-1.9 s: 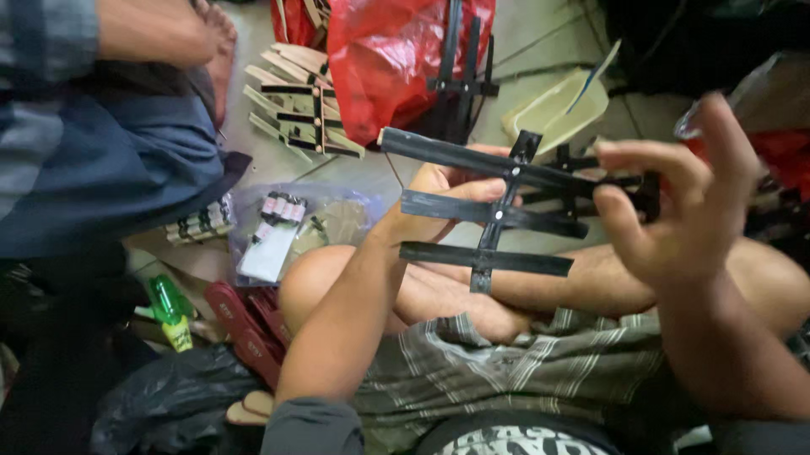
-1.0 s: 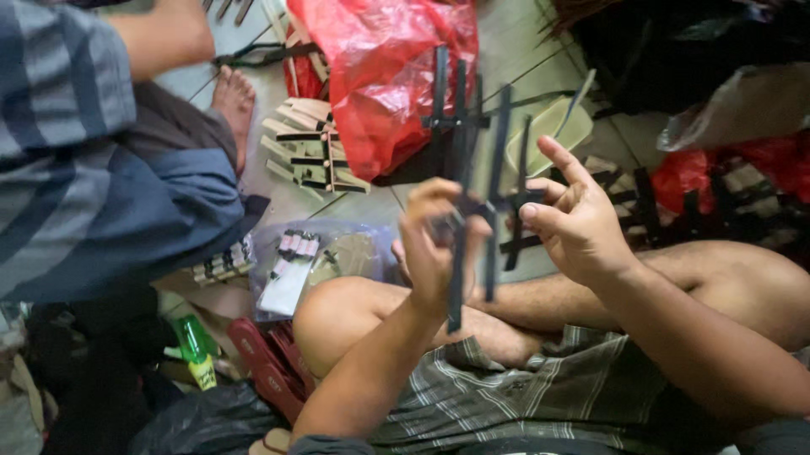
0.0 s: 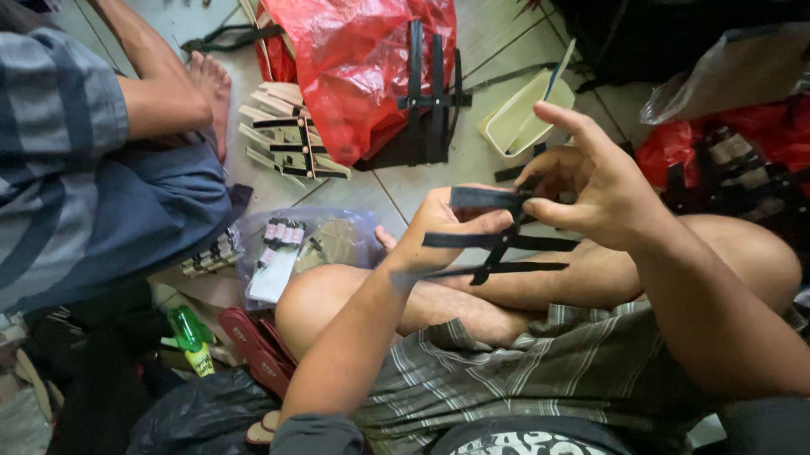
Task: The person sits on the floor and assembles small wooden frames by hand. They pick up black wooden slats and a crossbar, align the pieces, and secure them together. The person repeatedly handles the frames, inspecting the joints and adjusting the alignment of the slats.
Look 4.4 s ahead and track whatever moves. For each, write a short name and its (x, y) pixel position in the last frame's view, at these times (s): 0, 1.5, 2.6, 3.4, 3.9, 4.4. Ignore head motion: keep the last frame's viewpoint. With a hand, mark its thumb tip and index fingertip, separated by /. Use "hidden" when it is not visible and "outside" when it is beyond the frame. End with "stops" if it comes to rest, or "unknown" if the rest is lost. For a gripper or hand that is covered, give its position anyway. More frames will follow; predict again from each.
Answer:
black three-slat frame with crossbar: (502, 240) (489, 223) (493, 257) (532, 218) (533, 201) (532, 208)
left hand: (503, 218)/(511, 201) (488, 195)/(494, 187) (501, 228)/(510, 220) (472, 221)/(504, 202) (490, 217)/(511, 189) (489, 224)/(499, 198)
right hand: (531, 209)/(538, 109) (513, 193)/(520, 151) (532, 227)/(528, 142) (546, 221)/(549, 115) (529, 203)/(585, 87) (527, 216)/(573, 91)

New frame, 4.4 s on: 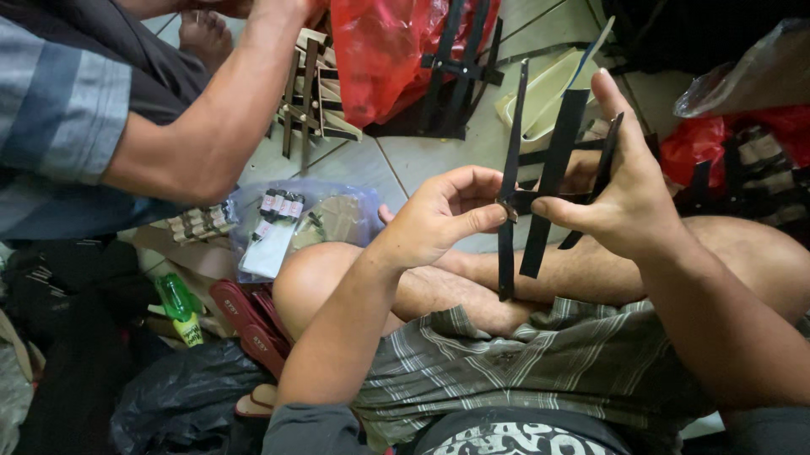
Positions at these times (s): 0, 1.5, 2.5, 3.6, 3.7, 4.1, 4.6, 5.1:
black three-slat frame with crossbar: (547, 198) (541, 197) (542, 195) (528, 182) (542, 170) (534, 195) (551, 206) (633, 78)
left hand: (500, 213)/(511, 185) (503, 199)/(499, 171) (505, 205)/(482, 179) (470, 172)/(473, 168) (472, 190)/(478, 172) (511, 208)/(507, 186) (522, 200)/(523, 191) (512, 221)/(484, 163)
right hand: (540, 207)/(605, 73) (538, 204)/(593, 73) (540, 199)/(586, 75) (569, 183)/(719, 107) (577, 179)/(728, 72) (588, 209)/(645, 110) (596, 209)/(644, 129) (717, 75)/outside

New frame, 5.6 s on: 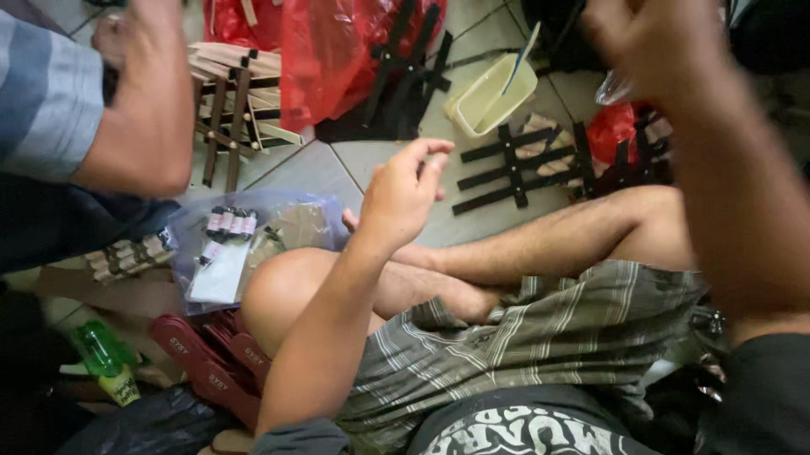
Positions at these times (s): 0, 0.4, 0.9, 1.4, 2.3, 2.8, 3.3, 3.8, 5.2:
black three-slat frame with crossbar: (513, 167) (513, 167) (514, 172) (504, 173) (490, 146) (498, 146) (496, 147) (533, 165) (533, 176)
left hand: (443, 157)/(448, 144) (466, 165)/(452, 144) (468, 169)/(465, 138) (471, 183)/(477, 152) (444, 164)/(444, 143) (440, 171)/(450, 142) (469, 191)/(464, 147) (486, 204)/(487, 167) (476, 199)/(479, 184)

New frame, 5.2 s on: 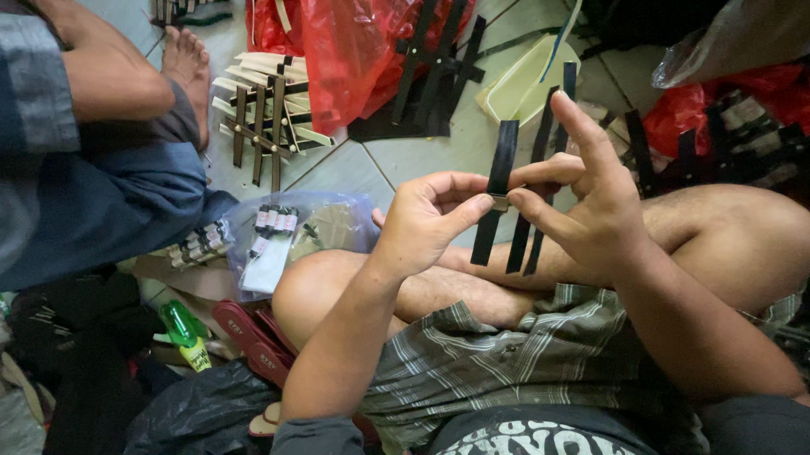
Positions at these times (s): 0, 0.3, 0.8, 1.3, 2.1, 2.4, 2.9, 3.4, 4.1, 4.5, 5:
black three-slat frame with crossbar: (529, 190) (530, 195) (526, 192) (501, 151) (510, 149) (503, 151) (507, 157) (483, 169) (457, 197) (455, 195) (457, 201)
left hand: (484, 202)/(489, 184) (485, 197)/(483, 175) (492, 206)/(474, 180) (459, 171)/(426, 165) (471, 177)/(467, 159) (471, 178)/(470, 166) (472, 185)/(469, 175) (473, 185)/(436, 117) (485, 188)/(480, 174) (477, 179)/(476, 171) (478, 193)/(480, 179)
right hand: (515, 201)/(565, 98) (513, 195)/(560, 101) (511, 194)/(556, 112) (600, 133)/(616, 68) (559, 158)/(603, 62) (554, 161)/(605, 63) (557, 164)/(604, 63) (536, 180)/(577, 76) (511, 183)/(576, 95) (499, 188)/(556, 127) (519, 182)/(581, 97)

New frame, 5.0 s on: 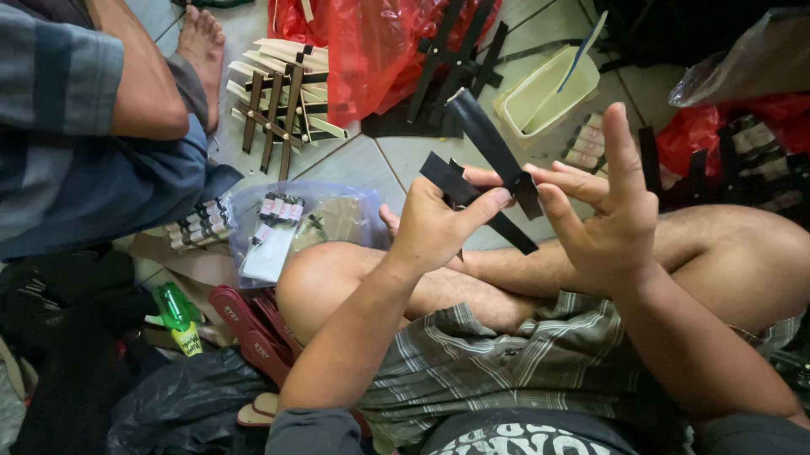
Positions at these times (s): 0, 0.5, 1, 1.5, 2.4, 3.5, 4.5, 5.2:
black three-slat frame with crossbar: (481, 202) (483, 228) (488, 226) (483, 223) (493, 217) hidden hidden hidden
left hand: (501, 196)/(504, 182) (508, 226)/(519, 215) (508, 222)/(518, 211) (516, 220)/(517, 206) (515, 207)/(500, 196) (467, 184)/(425, 126) (489, 171)/(488, 147) (505, 180)/(516, 154)
right hand: (545, 188)/(620, 107) (549, 222)/(569, 111) (547, 214)/(574, 117) (541, 212)/(569, 131) (535, 213)/(558, 123) (642, 80)/outside (677, 174)/(620, 130) outside

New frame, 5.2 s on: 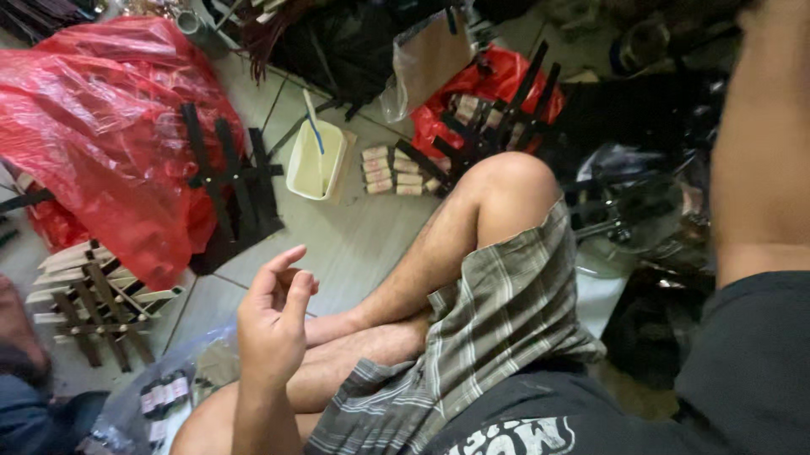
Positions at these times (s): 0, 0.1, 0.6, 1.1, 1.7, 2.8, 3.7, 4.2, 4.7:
left hand: (306, 278)/(303, 252) (314, 277)/(311, 251) (467, 440)/(427, 402) outside/(407, 417) (316, 358)/(284, 275) (195, 372)/(210, 289) (302, 348)/(284, 276) (395, 339)/(356, 280) (378, 284)/(353, 251)
right hand: (506, 54)/(509, 48) (456, 138)/(457, 130) (473, 446)/(475, 432) (509, 450)/outside (396, 383)/(346, 311) (414, 313)/(372, 346) (400, 377)/(359, 324) (397, 338)/(355, 261) (349, 228)/(328, 214)

